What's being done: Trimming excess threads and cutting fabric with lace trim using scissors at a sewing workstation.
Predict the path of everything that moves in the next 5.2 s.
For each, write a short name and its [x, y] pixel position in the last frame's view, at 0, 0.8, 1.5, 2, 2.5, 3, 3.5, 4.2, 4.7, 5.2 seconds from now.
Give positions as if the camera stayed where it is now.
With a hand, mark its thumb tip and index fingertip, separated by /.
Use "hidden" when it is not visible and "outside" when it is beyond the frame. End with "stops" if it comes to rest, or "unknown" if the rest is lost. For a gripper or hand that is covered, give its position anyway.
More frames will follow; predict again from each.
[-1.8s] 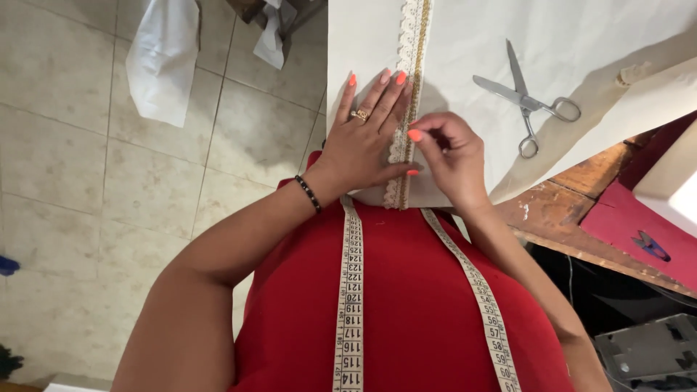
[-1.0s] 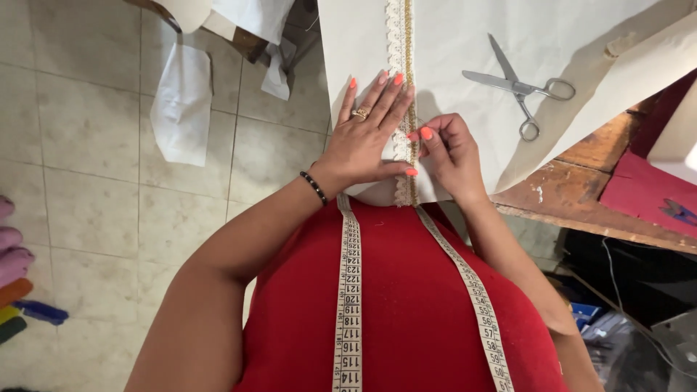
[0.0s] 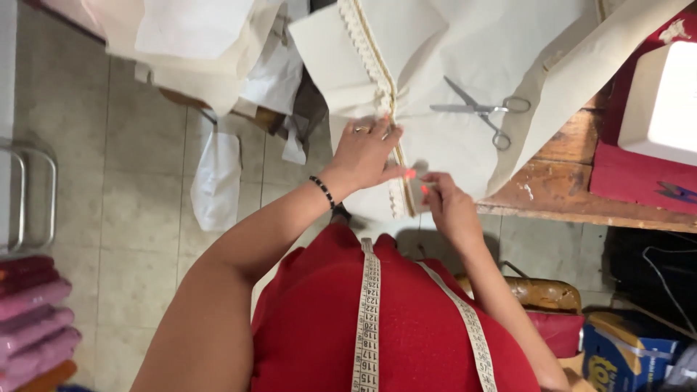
silver metal scissors: [480, 109] [480, 109] [480, 109] [480, 109] [480, 109] [469, 110] [421, 94] [399, 79] [420, 84] [415, 80]
cream fabric with lace and gold trim: [463, 82] [453, 83] [453, 95] [453, 101] [442, 66] stops
left hand: [407, 167]/[393, 134] [408, 23]/outside unknown
right hand: [427, 191]/[426, 185] [400, 162]/[402, 174] [527, 362]/[525, 371] [414, 223]/[414, 235] [465, 150]/[467, 127] [480, 114]/[478, 100] [413, 89]/[422, 100] [397, 81]/[401, 72] [403, 84]/[409, 84] [398, 80]/[401, 80]

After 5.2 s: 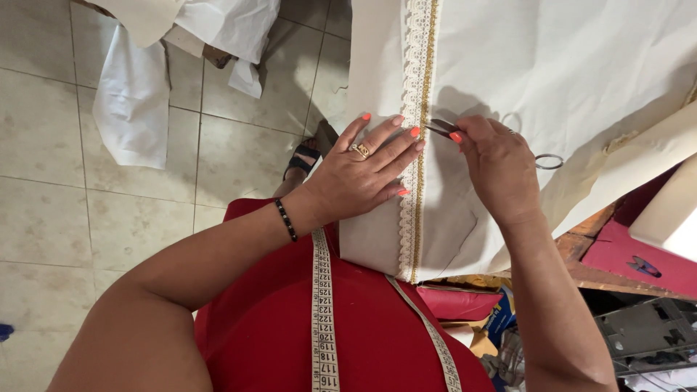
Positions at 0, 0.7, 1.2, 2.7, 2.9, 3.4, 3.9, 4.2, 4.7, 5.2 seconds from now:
silver metal scissors: [479, 142] [501, 93] [492, 79] outside outside outside outside outside outside outside
left hand: [409, 189]/[420, 147] [435, 120]/[435, 34] [438, 114]/[429, 20] [447, 47]/outside [447, 48]/outside [446, 49]/outside [446, 51]/outside [447, 39]/outside [424, 11]/outside [451, 53]/outside
right hand: [455, 133]/[459, 131] [477, 85]/[481, 77] [468, 77]/[473, 73] outside outside outside outside outside [444, 55]/[461, 26] outside

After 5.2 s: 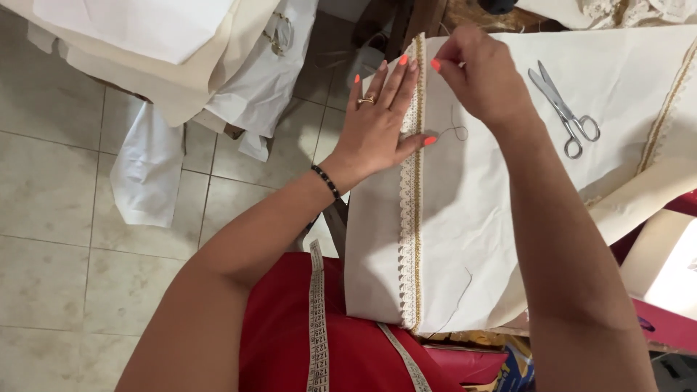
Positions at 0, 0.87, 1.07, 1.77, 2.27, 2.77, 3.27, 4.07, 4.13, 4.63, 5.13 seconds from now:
cream fabric with lace and gold trim: [516, 163] [516, 163] [516, 163] [516, 163] [523, 169] [519, 171] [521, 173] [520, 174] [521, 176] [516, 178] [500, 248]
looped dark thread: [457, 130] [460, 127] [480, 120] [567, 88] [653, 57] hidden hidden hidden hidden hidden hidden
left hand: [435, 139]/[413, 68] [438, 149]/[426, 74] [432, 149]/[423, 73] [421, 123]/[414, 130] [433, 108]/[432, 99] [418, 118]/[429, 74] [420, 118]/[427, 72] [420, 94]/[436, 55] [422, 92]/[434, 55] [412, 92]/[435, 53] [431, 178]/[455, 147]
right hand: [440, 68]/[448, 66] [450, 37]/[450, 51] unknown

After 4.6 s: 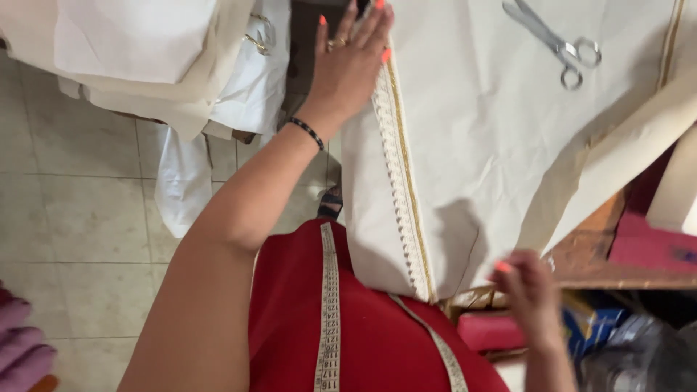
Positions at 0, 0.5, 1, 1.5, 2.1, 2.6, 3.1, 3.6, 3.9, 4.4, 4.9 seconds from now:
cream fabric with lace and gold trim: [506, 120] [498, 195] [483, 224] [483, 224] [463, 225] [467, 228] [466, 228] [468, 227] [470, 228] [480, 197] [477, 192]
left hand: [374, 54]/[387, 9] [405, 136]/[419, 99] [435, 233]/[426, 182] [437, 235]/[443, 191] [439, 307]/[443, 299] [445, 303]/[443, 302] [444, 305]/[442, 300] [445, 304]/[445, 302] [446, 304]/[459, 303] [445, 274]/[452, 263] [458, 283]/[462, 275]
right hand: [502, 265]/[505, 266] [576, 346]/[574, 358] [478, 305]/[473, 317] [518, 354]/[513, 330] [449, 301]/[454, 294] [508, 304]/[513, 304] [449, 303]/[455, 299] [493, 312]/[492, 312] [453, 318]/[451, 310] [521, 294]/[547, 290] [460, 287]/[469, 284]

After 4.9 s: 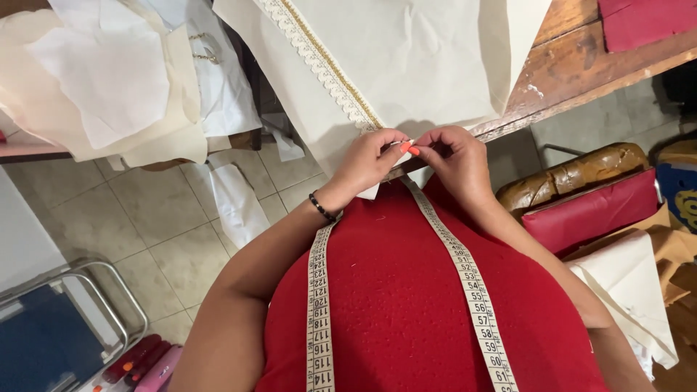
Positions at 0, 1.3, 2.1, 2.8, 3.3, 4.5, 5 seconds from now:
cream fabric with lace and gold trim: [392, 54] [401, 94] [404, 99] [408, 99] [411, 97] [418, 96] [412, 75]
left hand: [406, 145]/[412, 138] [408, 199]/[404, 185] [417, 189]/[410, 169] [427, 211]/[416, 206] [416, 175]/[415, 172] [411, 179]/[394, 157] [411, 182]/[396, 161]
right hand: [411, 149]/[419, 142] [457, 194]/[460, 185] [422, 176]/[424, 169] [428, 177]/[431, 182] [426, 179]/[433, 184] [434, 181]/[433, 175] [416, 181]/[412, 177]

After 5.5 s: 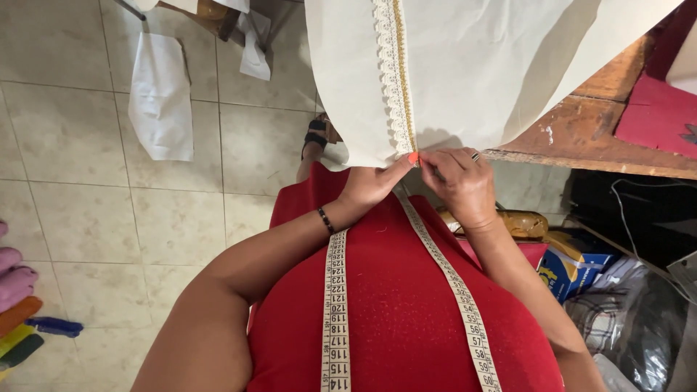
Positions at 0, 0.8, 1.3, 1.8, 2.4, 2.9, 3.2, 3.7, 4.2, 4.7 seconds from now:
silver metal scissors: hidden hidden hidden hidden hidden outside outside outside [613, 56] [448, 169]
cream fabric with lace and gold trim: [468, 60] [466, 60] [461, 72] [459, 73] [454, 78] outside outside outside [431, 37] [423, 47]
left hand: [413, 159]/[400, 125] [402, 172]/[400, 158] [404, 166]/[396, 146] [419, 165]/[404, 144] [416, 163]/[401, 157] [413, 168]/[408, 146] [403, 165]/[403, 158] [396, 175]/[404, 167] [388, 179]/[396, 187] [389, 176]/[397, 192]
right hand: [423, 159]/[424, 157] [446, 197]/[448, 190] [411, 161]/[415, 172] [431, 158]/[421, 170] [417, 194]/[419, 188] outside outside outside [610, 114]/[626, 87] [487, 210]/[507, 179]

